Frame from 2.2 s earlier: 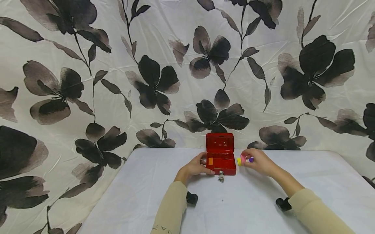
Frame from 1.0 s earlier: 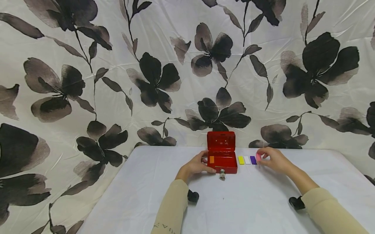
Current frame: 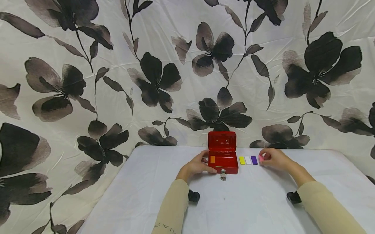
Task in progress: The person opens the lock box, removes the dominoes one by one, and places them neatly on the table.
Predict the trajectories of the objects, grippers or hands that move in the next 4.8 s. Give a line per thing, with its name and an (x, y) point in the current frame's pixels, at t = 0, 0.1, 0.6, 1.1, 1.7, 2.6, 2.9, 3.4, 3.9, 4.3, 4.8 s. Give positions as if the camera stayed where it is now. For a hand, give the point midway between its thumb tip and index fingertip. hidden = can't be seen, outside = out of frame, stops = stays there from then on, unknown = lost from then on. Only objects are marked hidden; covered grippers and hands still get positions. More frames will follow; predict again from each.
right hand: (253, 159) (253, 160) (252, 160) (252, 160) (252, 160) (250, 158) (243, 157) (230, 156) (221, 157) (218, 158) (216, 160)

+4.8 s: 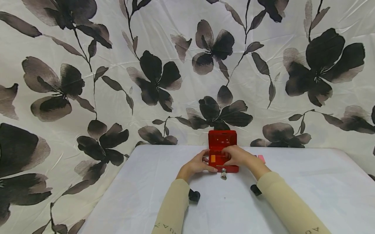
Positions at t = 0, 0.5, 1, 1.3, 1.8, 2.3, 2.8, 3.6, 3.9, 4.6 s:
green domino: hidden (217, 165) (217, 164) (218, 164) (220, 162) (221, 162) (221, 163) (222, 162) (222, 160) (222, 157)

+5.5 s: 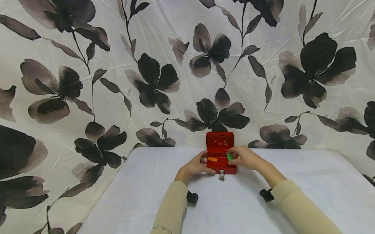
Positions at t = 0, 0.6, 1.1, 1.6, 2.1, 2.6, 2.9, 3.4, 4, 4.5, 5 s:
green domino: (230, 157) (239, 157) (250, 157) (261, 157) (266, 157) stops
right hand: (222, 158) (232, 159) (243, 158) (253, 158) (258, 158) stops

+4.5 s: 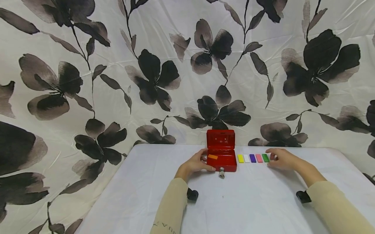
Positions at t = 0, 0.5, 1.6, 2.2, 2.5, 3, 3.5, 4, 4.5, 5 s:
right hand: (260, 158) (259, 157) (225, 156) (214, 157) (212, 157) (209, 158) stops

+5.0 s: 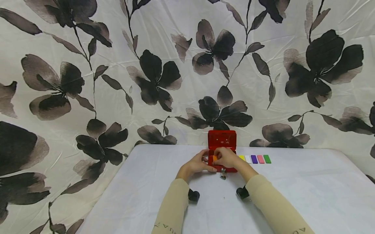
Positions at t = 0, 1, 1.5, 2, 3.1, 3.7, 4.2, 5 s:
orange domino: (215, 158) (223, 155) (228, 155) (234, 155) (252, 156) (264, 156) (273, 156) (275, 157)
right hand: (208, 159) (215, 156) (220, 156) (225, 156) (243, 157) (254, 157) (265, 157) (267, 157)

